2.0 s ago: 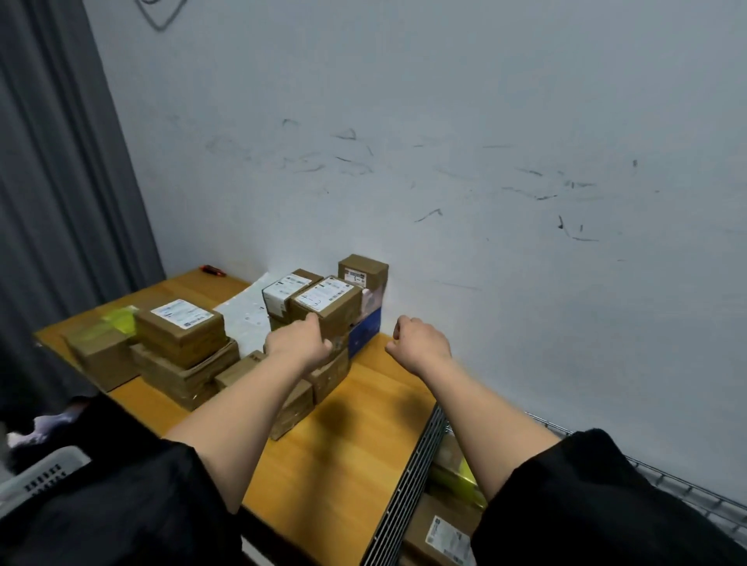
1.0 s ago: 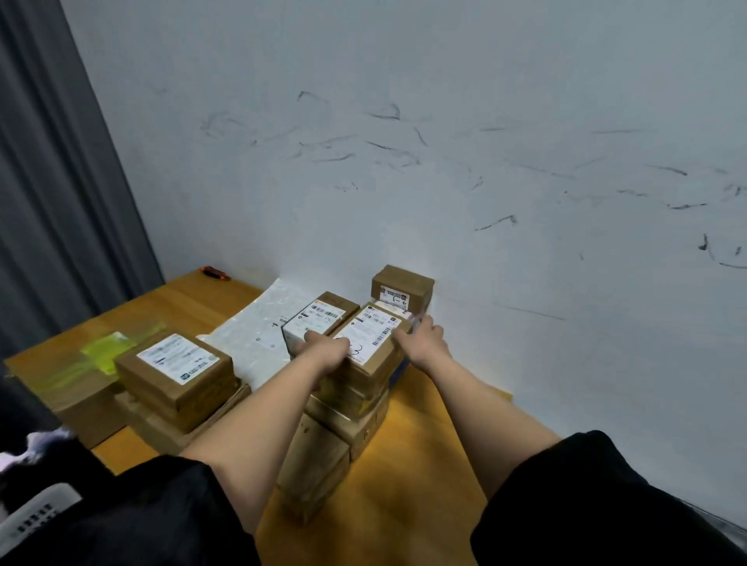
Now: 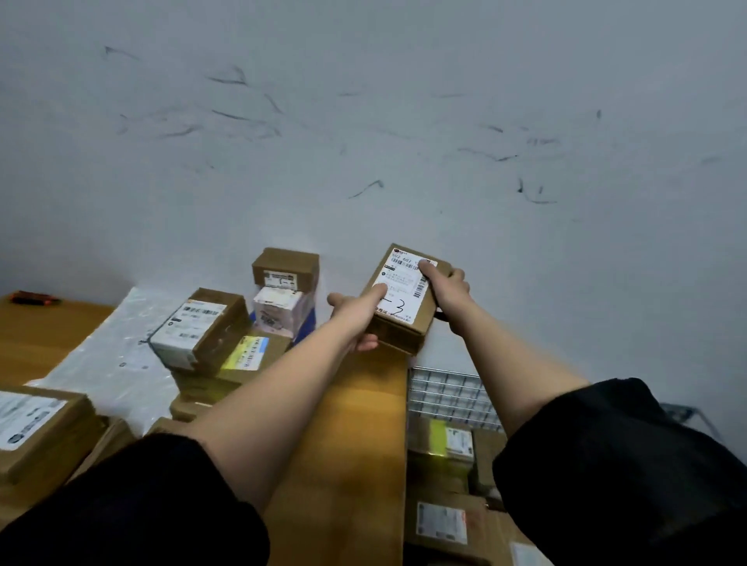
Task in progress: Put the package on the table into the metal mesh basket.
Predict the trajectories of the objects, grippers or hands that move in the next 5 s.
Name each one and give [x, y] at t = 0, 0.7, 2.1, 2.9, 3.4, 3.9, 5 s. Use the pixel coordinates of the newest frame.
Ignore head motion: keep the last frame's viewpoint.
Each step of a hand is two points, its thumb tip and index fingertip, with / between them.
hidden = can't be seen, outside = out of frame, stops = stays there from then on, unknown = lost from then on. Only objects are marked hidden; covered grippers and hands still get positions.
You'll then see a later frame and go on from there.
cardboard box marked 4-3: [404, 294] [563, 395] [423, 481] [423, 482] [426, 489] stops
left hand: [383, 282]/[353, 300] [569, 399]/[543, 408] [441, 511]/[426, 473] [451, 519]/[432, 478] [455, 456]/[443, 439] [473, 396]/[451, 382] [200, 331]/[164, 310]
right hand: [423, 263]/[441, 272] [584, 383]/[572, 395] [435, 481]/[444, 488] [438, 475]/[444, 473] [479, 454]/[478, 452] [516, 388]/[510, 378] [270, 323]/[281, 313]

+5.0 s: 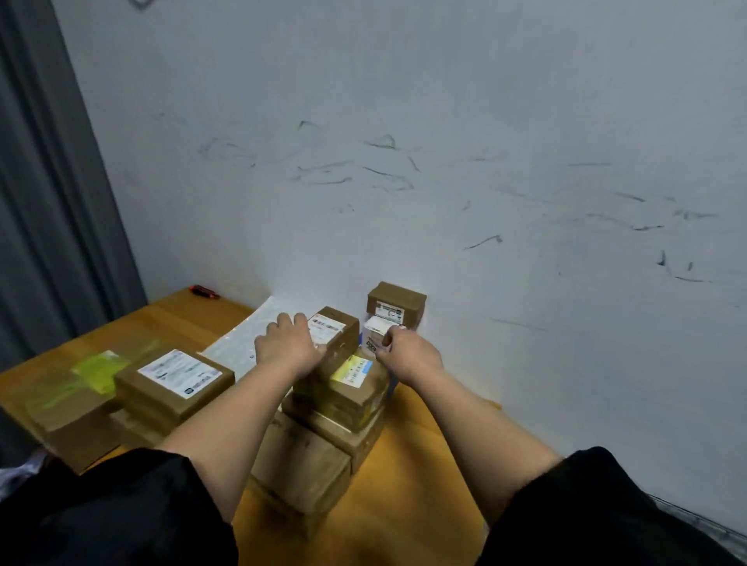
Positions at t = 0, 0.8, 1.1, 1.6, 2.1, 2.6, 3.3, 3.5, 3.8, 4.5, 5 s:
narrow cardboard box marked 4-2: [330, 336] [319, 337] [331, 317] [493, 370] [697, 555] outside outside outside outside outside outside
left hand: [323, 339]/[300, 316] [300, 326]/[302, 339] [315, 304]/[318, 322] [476, 357]/[471, 366] [683, 547]/[660, 550] outside outside outside outside outside outside
right hand: [377, 345]/[386, 339] [329, 325]/[354, 326] [341, 298]/[371, 301] [505, 348]/[515, 355] [705, 530]/[702, 535] [676, 564]/outside outside outside outside outside outside

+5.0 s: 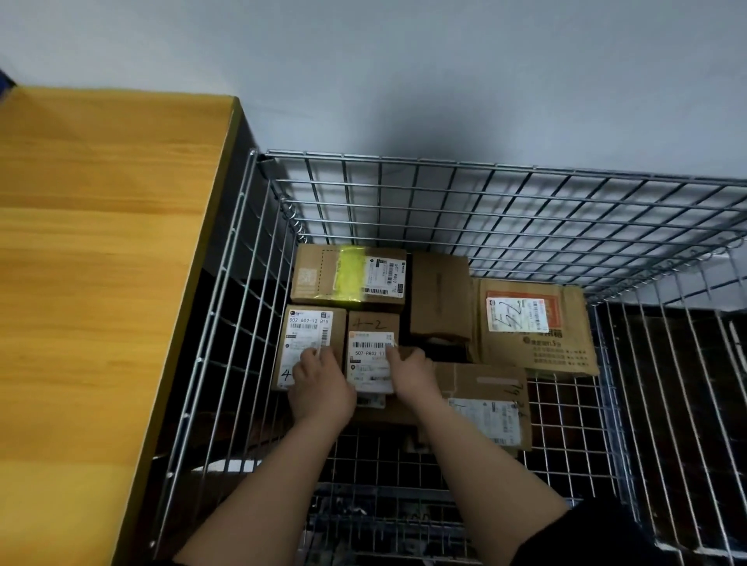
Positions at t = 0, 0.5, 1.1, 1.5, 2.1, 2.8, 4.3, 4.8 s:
left hand: [347, 379]/[327, 347] [297, 261]/[271, 221] unknown
right hand: [391, 341]/[415, 347] [460, 267]/[473, 259] unknown

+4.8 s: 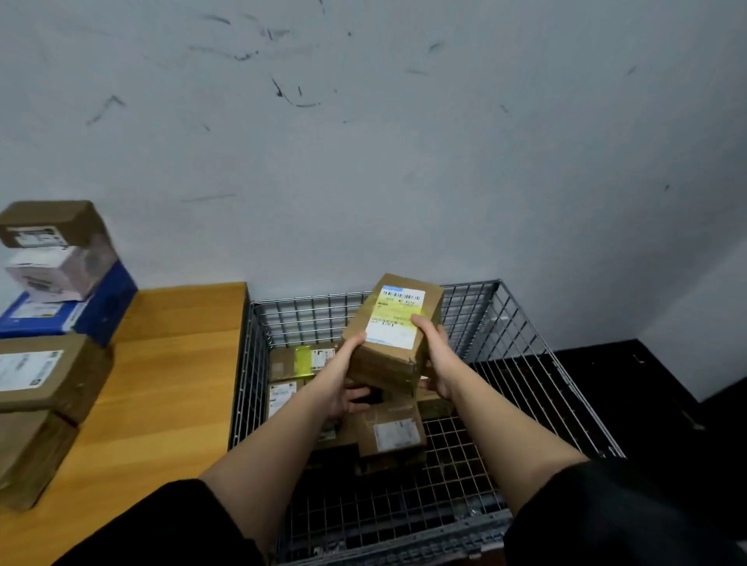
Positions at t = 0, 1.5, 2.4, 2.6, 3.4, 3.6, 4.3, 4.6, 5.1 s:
cardboard box with yellow-taped, blue-edged label: [394, 330] [418, 353] [393, 367] stops
left hand: [367, 334]/[362, 356] [410, 353]/[395, 350] [387, 376]/[378, 355] [386, 390]/[383, 372] [377, 368]/[364, 347] [378, 342]/[365, 330] [348, 307]/[325, 295] [259, 309]/[234, 299] [56, 313]/[36, 297]
right hand: [408, 318]/[419, 323] [425, 346]/[426, 359] [399, 365]/[404, 367] [397, 366]/[403, 365] [406, 357]/[414, 355] [409, 336]/[416, 329] [395, 290]/[397, 276] [321, 287]/[323, 272] [144, 298]/[157, 282]

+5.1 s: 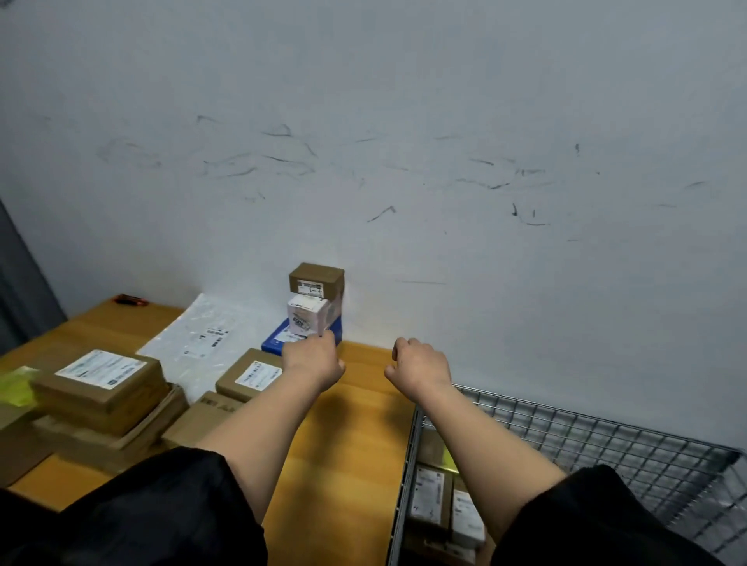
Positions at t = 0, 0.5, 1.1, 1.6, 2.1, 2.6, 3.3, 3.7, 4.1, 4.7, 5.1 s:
small brown cardboard box: [316, 281] [316, 281] [316, 281] [315, 279] [322, 281] [340, 283] [455, 397] [488, 404] [509, 443] [546, 503] [530, 533]
left hand: [338, 353]/[328, 337] [310, 338]/[297, 326] [284, 320]/[271, 309] [291, 279]/[281, 272] [304, 271]/[296, 275] [315, 274]/[306, 273] [408, 410]/[434, 371] [447, 386]/[446, 393] [486, 435]/[472, 418] [528, 503]/[511, 498] [521, 540]/[499, 531]
right hand: [392, 359]/[398, 348] [370, 328]/[377, 317] [333, 316]/[341, 308] [317, 283]/[334, 273] [325, 276]/[335, 281] [355, 282]/[365, 282] [476, 378]/[469, 390] [511, 399]/[526, 404] [533, 449]/[547, 455] [569, 509]/[577, 509] [547, 540]/[556, 549]

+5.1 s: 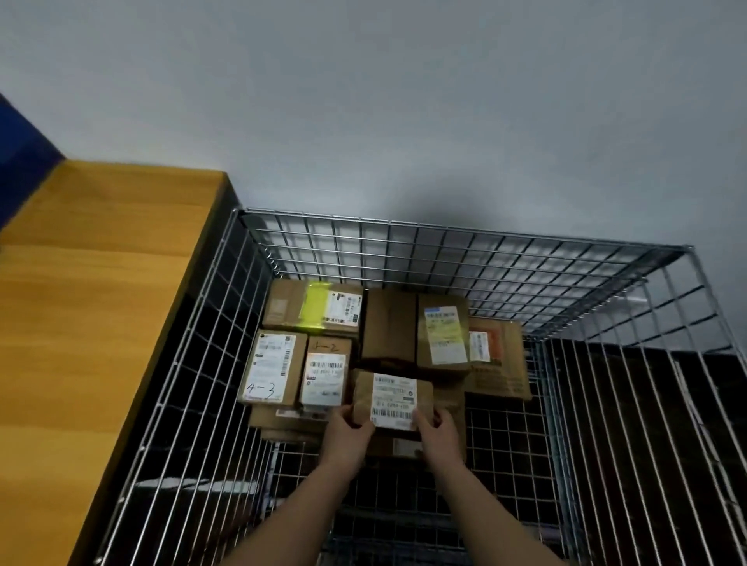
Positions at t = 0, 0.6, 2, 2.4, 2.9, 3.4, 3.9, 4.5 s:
small brown cardboard box: [392, 401] [381, 380] [384, 421] [384, 421] hidden hidden hidden hidden
left hand: [373, 421]/[352, 406] [382, 409]/[353, 388] [228, 368]/[201, 301] outside unknown
right hand: [413, 406]/[428, 405] [386, 391]/[404, 382] [397, 335]/[411, 286] [60, 423]/[144, 279] unknown

